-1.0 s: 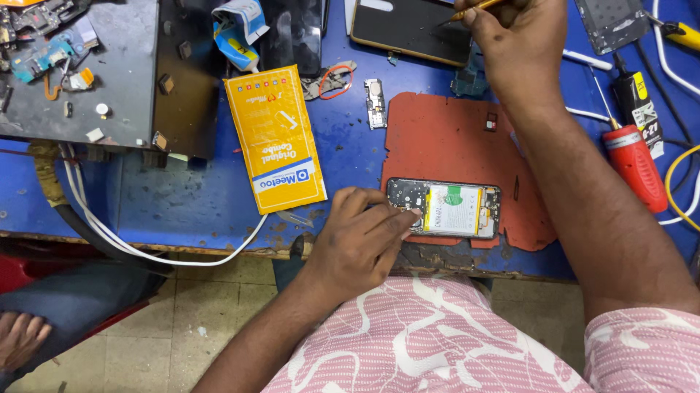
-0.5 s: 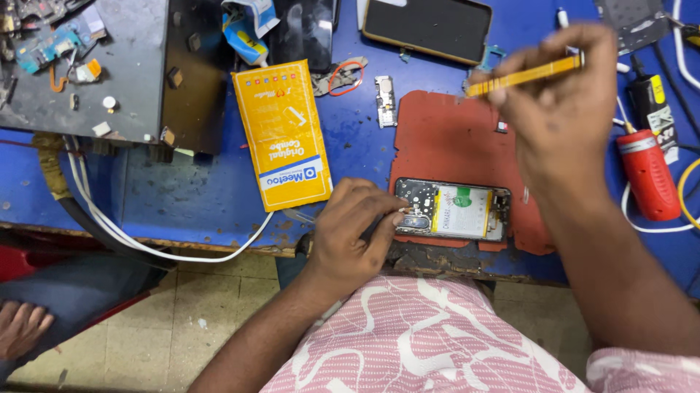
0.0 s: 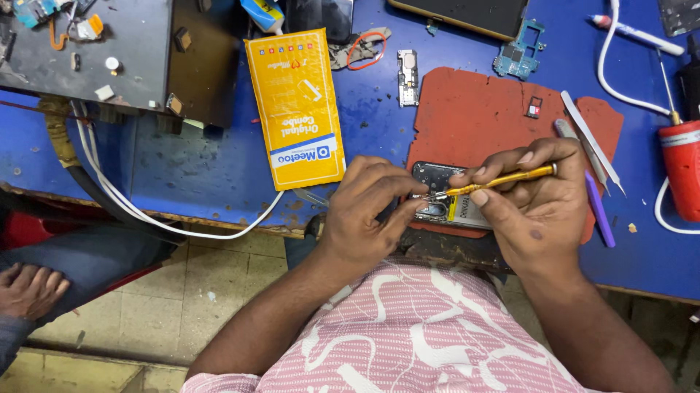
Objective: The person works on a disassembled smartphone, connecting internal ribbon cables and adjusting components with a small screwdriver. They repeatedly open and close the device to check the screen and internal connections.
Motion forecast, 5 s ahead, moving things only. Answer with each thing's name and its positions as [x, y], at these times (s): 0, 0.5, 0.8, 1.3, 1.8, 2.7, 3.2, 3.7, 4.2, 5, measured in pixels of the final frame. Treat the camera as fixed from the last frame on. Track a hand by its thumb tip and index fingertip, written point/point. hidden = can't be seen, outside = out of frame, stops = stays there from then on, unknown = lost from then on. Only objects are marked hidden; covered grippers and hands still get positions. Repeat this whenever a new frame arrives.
gold precision screwdriver: [498, 181] [495, 192] [487, 209] [491, 209] [487, 207] [486, 203] [489, 179] [458, 177] hidden hidden
left hand: [424, 203]/[418, 189] [423, 205]/[416, 195] [420, 205]/[415, 196] [421, 204]/[412, 194] [420, 205]/[411, 194] [429, 218]/[418, 174] [430, 224]/[421, 181] [430, 225]/[421, 178] [436, 224]/[423, 186] [434, 228]/[420, 192]
right hand: [480, 191]/[523, 169] [475, 202]/[520, 181] [462, 213]/[504, 197] [468, 214]/[520, 196] [465, 213]/[511, 195] [467, 209]/[515, 190] [470, 183]/[505, 169] [444, 180]/[470, 168] [438, 195]/[432, 171] [432, 200]/[424, 174]

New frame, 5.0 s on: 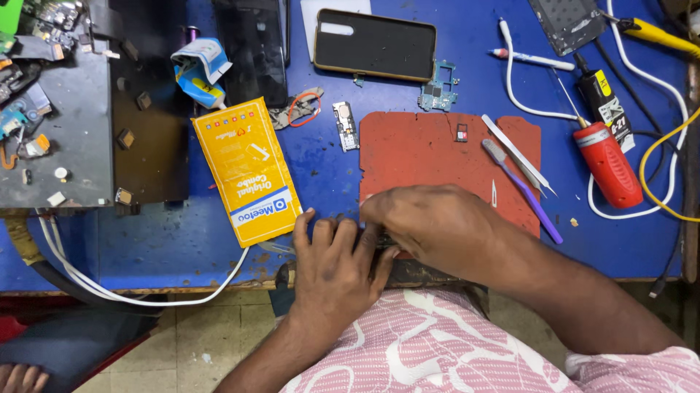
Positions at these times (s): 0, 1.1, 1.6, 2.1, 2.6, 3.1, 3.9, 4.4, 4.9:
gold precision screwdriver: hidden [585, 185] [495, 234] [497, 236] [543, 234] [519, 212] [472, 200] [481, 194] [467, 193]
opened smartphone with exposed battery: hidden [420, 220] [437, 218] [436, 230] [434, 226] [434, 226] [406, 225] [403, 225] [400, 227]
silver and black phone speaker module: [346, 126] [346, 126] [346, 126] [346, 126] [398, 174] [457, 228] [442, 225] [441, 227] [438, 229]
left hand: [391, 252]/[372, 220] [381, 249]/[371, 213] [378, 247]/[373, 202] [355, 184]/[355, 149] [349, 137]/[377, 101] [461, 260]/[463, 257] [419, 266]/[435, 244] [411, 271]/[428, 245] [411, 270]/[427, 249]
right hand: [381, 228]/[368, 206] [552, 186]/[558, 161] [466, 252]/[476, 202] [465, 259]/[472, 210] [491, 234]/[506, 203] [473, 228]/[464, 204] [450, 218]/[444, 196] [457, 216]/[446, 207] [446, 215]/[439, 203]

